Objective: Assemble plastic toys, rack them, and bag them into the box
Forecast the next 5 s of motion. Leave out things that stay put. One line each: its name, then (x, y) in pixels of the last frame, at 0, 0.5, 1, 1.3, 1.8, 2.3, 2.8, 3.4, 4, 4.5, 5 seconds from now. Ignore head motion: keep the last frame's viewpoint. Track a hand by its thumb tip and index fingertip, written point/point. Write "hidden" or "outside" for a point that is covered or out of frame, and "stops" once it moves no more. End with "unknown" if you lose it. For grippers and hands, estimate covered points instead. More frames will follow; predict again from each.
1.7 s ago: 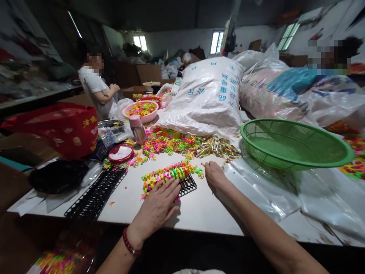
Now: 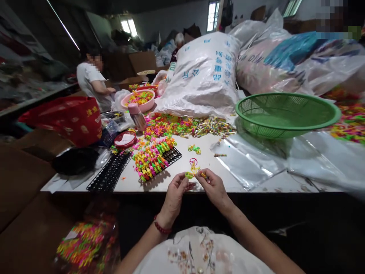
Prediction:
yellow toy bicycle with magenta wheel: (193, 169) (184, 186) (182, 186) (182, 187) (187, 189) (190, 189) (184, 188) (188, 190) (187, 190) (192, 171) (190, 169)
patterned toy stick: (202, 175) (196, 188) hidden hidden hidden (195, 196) (192, 187) (197, 192) (191, 192) (198, 174) (198, 174)
left hand: (189, 178)/(190, 174) (182, 185)/(183, 185) (180, 185)/(183, 184) (181, 187)/(182, 184) (188, 192)/(183, 190) (186, 183)/(186, 183) (181, 180)/(182, 184) (186, 182)/(185, 182) (184, 180)/(184, 183) (188, 166)/(191, 168) (185, 165)/(187, 165)
right hand: (197, 175)/(197, 178) (192, 189)/(191, 188) unknown

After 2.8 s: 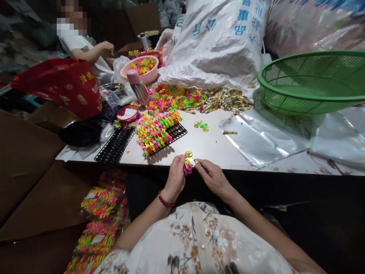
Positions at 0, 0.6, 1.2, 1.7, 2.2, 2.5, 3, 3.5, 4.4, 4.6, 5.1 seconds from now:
yellow toy bicycle with magenta wheel: (188, 163) (192, 165) (192, 165) (198, 147) (195, 139) stops
green toy bicycle with yellow wheels: (201, 126) (201, 126) (201, 126) (201, 126) (204, 127) (199, 143) (187, 147) (191, 154) (196, 156) (196, 155) (192, 152)
patterned toy stick: (197, 162) (202, 167) (195, 167) (204, 150) (204, 150) hidden hidden hidden hidden hidden hidden
left hand: (186, 155)/(186, 159) (191, 157)/(189, 157) (189, 155)/(189, 158) (194, 142)/(196, 144) (191, 140)/(192, 141) (194, 141)/(192, 134) (184, 140)/(185, 144) (187, 142)/(189, 150) (192, 146)/(193, 153) (192, 146)/(192, 155) (187, 141)/(190, 149)
right hand: (197, 165)/(193, 164) (196, 167)/(195, 165) (195, 169)/(193, 170) (217, 136)/(213, 133) (209, 127)/(208, 127) (205, 140)/(202, 145) (198, 151)/(197, 149) (206, 148)/(202, 150) (203, 154)/(202, 154) (201, 158)/(200, 157) (198, 153)/(194, 150)

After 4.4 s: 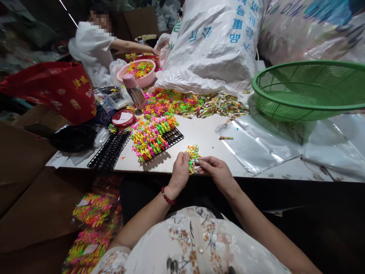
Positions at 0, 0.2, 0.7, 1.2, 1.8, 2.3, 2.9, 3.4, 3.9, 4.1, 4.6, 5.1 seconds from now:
yellow toy bicycle with magenta wheel: (191, 145) (191, 145) (191, 145) (191, 145) (191, 145) (191, 145) (191, 145) (191, 145) (191, 145) (191, 148) (175, 134) (170, 136)
green toy bicycle with yellow wheels: (192, 164) (192, 163) (188, 159) (181, 139) (166, 138) (166, 137) (166, 137) (165, 139) hidden hidden hidden hidden
left hand: (189, 153)/(189, 160) (188, 153)/(188, 161) (182, 149)/(186, 157) (163, 143)/(169, 135) (163, 143)/(166, 139) (163, 141)/(164, 135) (167, 146)/(164, 131) (165, 143)/(166, 130) (168, 147)/(167, 131) (168, 145)/(171, 133) (167, 144)/(170, 130) (167, 144)/(168, 129)
right hand: (200, 162)/(198, 161) (197, 166)/(196, 165) (194, 160)/(190, 157) (180, 145)/(179, 146) (166, 144)/(166, 144) (166, 143)/(165, 142) (168, 144)/(166, 143) (168, 145)/(166, 144) (192, 137)/(189, 135) (199, 153)/(199, 152) (174, 141)/(175, 143) (169, 142)/(167, 144)

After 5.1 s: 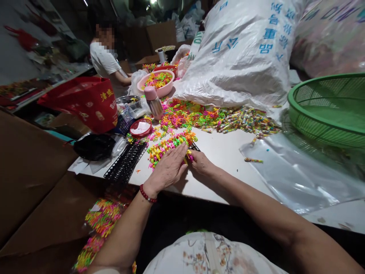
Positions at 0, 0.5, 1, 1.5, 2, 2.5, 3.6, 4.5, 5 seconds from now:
black plastic rack of colorful toys: (173, 148) (172, 149) (172, 151) (159, 151) (156, 154) stops
orange toy bicycle with red and magenta wheels: hidden hidden hidden hidden hidden hidden (218, 151) (204, 152) (203, 152)
left hand: (186, 165)/(188, 147) (187, 166)/(189, 146) (191, 165)/(190, 147) (174, 164)/(175, 148) (209, 154)/(206, 143) (202, 148)/(193, 135) (216, 160)/(220, 153) (203, 154)/(198, 147) (202, 152)/(201, 154)
right hand: (187, 160)/(184, 161) (189, 159)/(186, 159) (184, 161)/(180, 157) (256, 164)/(251, 166) (204, 123)/(201, 125) (195, 126)/(191, 125) (227, 150)/(226, 148) (241, 183)/(238, 178) (233, 184)/(230, 182)

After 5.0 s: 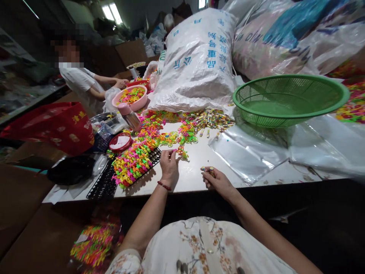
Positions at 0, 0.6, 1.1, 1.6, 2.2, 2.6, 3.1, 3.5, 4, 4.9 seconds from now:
orange toy bicycle with red and magenta wheels: (177, 151) (177, 154) (186, 162) (188, 159) (191, 168) (189, 172) (182, 166) (185, 166) (184, 169) (185, 170)
green toy bicycle with red and yellow wheels: (184, 155) (183, 156) (192, 167) (193, 169) (198, 169) (198, 171) (199, 163) hidden hidden (180, 164)
left hand: (176, 151)/(176, 153) (175, 156)/(172, 155) (185, 164)/(182, 164) (185, 170)/(188, 167) (189, 166)/(189, 165) (192, 167)/(192, 166) (184, 160)/(179, 160) (184, 162)/(181, 161) (170, 158)/(182, 163) (183, 163)/(184, 170)
right hand: (202, 171)/(202, 171) (200, 167)/(202, 165) (193, 165)/(196, 170) (195, 168)/(200, 172) (200, 174)/(199, 172) (200, 175)/(199, 173) (200, 167)/(202, 167) (192, 166)/(192, 166) (198, 175)/(191, 170) (192, 173)/(190, 174)

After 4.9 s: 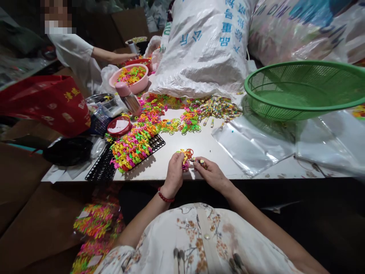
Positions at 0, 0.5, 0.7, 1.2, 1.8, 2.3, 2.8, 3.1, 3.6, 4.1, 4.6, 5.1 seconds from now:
orange toy bicycle with red and magenta wheels: (187, 159) (192, 161) (192, 162) (191, 166) (208, 152) stops
green toy bicycle with red and yellow wheels: (181, 153) (181, 153) (181, 153) (181, 153) (188, 156) (196, 172) (187, 160) (192, 159) (194, 162) (193, 163) (193, 163) (192, 160)
patterned toy stick: (193, 160) (198, 162) (200, 168) (198, 175) (218, 153) stops
left hand: (185, 152)/(186, 159) (190, 155)/(190, 160) (190, 155)/(189, 161) (188, 159)/(188, 166) (186, 153)/(184, 154) (196, 168)/(194, 165) (185, 153)/(183, 150) (190, 152)/(188, 156) (193, 153)/(190, 157) (192, 153)/(190, 158) (193, 155)/(190, 159) (189, 155)/(188, 160)
right hand: (194, 162)/(192, 164) (195, 164)/(195, 164) (195, 166)/(195, 164) (194, 172)/(192, 174) (213, 154)/(212, 153) (200, 162)/(199, 161) (198, 165)/(195, 163) (197, 162)/(195, 162) (197, 163)/(195, 162) (197, 163)/(194, 164) (197, 164)/(193, 167) (193, 167)/(192, 172)

